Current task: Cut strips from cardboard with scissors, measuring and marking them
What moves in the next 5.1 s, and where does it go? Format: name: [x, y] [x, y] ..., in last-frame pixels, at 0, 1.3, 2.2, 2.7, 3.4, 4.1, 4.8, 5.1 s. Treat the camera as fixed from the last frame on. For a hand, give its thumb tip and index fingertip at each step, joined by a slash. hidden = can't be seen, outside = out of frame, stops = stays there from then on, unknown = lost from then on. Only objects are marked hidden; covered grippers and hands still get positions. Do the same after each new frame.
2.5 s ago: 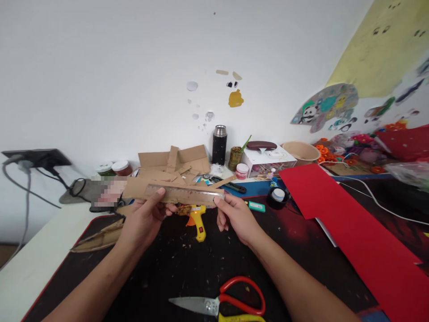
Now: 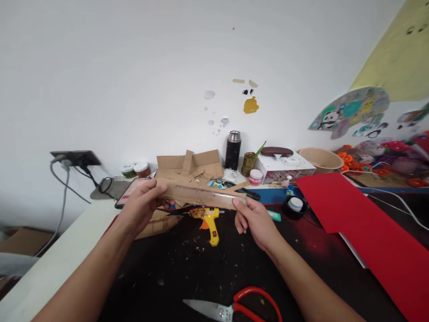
long brown cardboard strip: [200, 194] [201, 202] stops
clear plastic ruler: [210, 196] [211, 202] [212, 203] [209, 204] [207, 206] [208, 205] stops
left hand: [172, 186]/[172, 184] [172, 203]/[167, 203] [173, 202]/[167, 207] [168, 203]/[168, 204] [169, 203]/[165, 206] [172, 204]/[167, 207] stops

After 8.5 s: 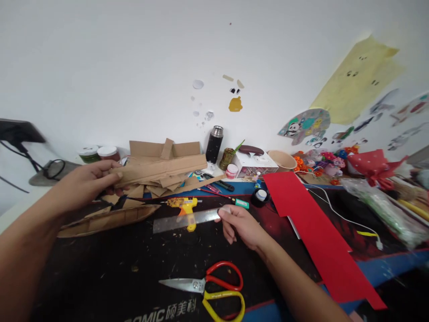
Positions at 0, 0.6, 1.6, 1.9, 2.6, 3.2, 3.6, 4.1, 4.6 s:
long brown cardboard strip: hidden hidden [177, 173] [176, 170] [185, 170] [191, 166] [195, 174] [199, 179] [202, 181]
clear plastic ruler: [190, 219] [216, 232] [223, 233] stops
scissors with red and yellow handles: [204, 286] [204, 286] [209, 284] [204, 274] [193, 249] [180, 230] [178, 226] [179, 224] [181, 224]
right hand: [218, 208]/[217, 220] [240, 217]/[241, 217] [227, 311]/[217, 284] unknown

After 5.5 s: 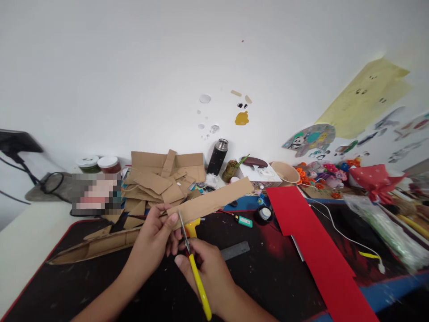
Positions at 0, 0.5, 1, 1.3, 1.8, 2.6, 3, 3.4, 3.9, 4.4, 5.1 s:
long brown cardboard strip: [210, 202] [211, 204] [211, 205] [214, 205] [222, 214] [214, 209] [213, 208] [215, 210] [215, 213] stops
scissors with red and yellow handles: [190, 252] [191, 252] [191, 254] [191, 256] [198, 260] [194, 253] [192, 251] [192, 255] [196, 254] [191, 249] [192, 250]
left hand: [182, 210]/[172, 210] [183, 212]/[171, 213] [183, 212]/[172, 215] [183, 211]/[172, 214] [191, 221]/[180, 223] [188, 217]/[177, 220] [186, 215]/[175, 218] [188, 217]/[175, 219] [191, 220]/[179, 224] [187, 216]/[174, 220] [190, 218]/[178, 224]
right hand: [172, 259]/[173, 255] [181, 260]/[180, 262] [186, 258]/[182, 262] [182, 257]/[180, 263] [173, 281]/[179, 263] [178, 257]/[178, 263] [176, 254]/[175, 260] [174, 261]/[177, 263] [179, 263]/[184, 269] [180, 253]/[178, 264] [183, 254]/[181, 266]

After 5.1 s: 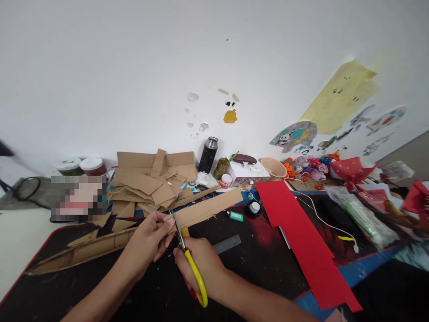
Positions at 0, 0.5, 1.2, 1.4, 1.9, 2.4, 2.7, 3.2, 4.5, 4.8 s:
long brown cardboard strip: [204, 210] [206, 210] [205, 211] [212, 217] [208, 218] [209, 220] [209, 216] [209, 216] [192, 185] [164, 209]
scissors with red and yellow handles: [184, 248] [186, 250] [187, 255] [191, 250] [187, 250] [187, 251] [186, 251] [217, 267] [222, 291] [217, 286]
left hand: [180, 216]/[169, 223] [181, 217]/[169, 227] [181, 218]/[168, 227] [186, 223]/[173, 233] [187, 223]/[174, 234] [187, 223]/[175, 235] [182, 218]/[169, 227] unknown
right hand: [175, 252]/[173, 264] [176, 254]/[177, 266] [169, 262]/[174, 267] [171, 264]/[171, 265] [175, 255]/[171, 262] [178, 252]/[173, 263] [170, 252]/[174, 263] [210, 261]/[200, 275] [208, 284]/[204, 299] [207, 282]/[201, 295]

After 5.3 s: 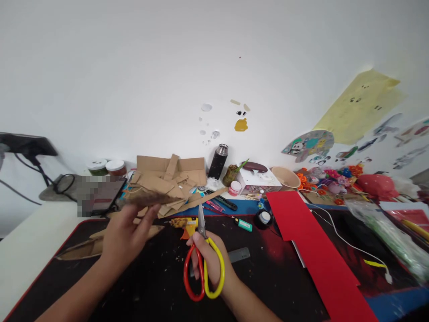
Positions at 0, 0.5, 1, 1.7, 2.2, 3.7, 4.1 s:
long brown cardboard strip: [149, 198] [189, 229] [196, 220] [189, 247] [192, 234] [177, 201] [161, 212]
scissors with red and yellow handles: [203, 238] [204, 219] [209, 225] [223, 215] [228, 213] [214, 222] [205, 230]
left hand: [159, 206]/[162, 203] [171, 226]/[189, 221] [192, 214]/[186, 221] [197, 230]/[182, 241] [188, 253]/[190, 241] [171, 205]/[174, 195] [174, 217]/[177, 204]
right hand: [196, 229]/[186, 244] [194, 212]/[190, 223] [194, 220]/[197, 230] [219, 205]/[211, 219] [221, 203]/[219, 216] [207, 215]/[207, 241] [197, 225]/[200, 251]

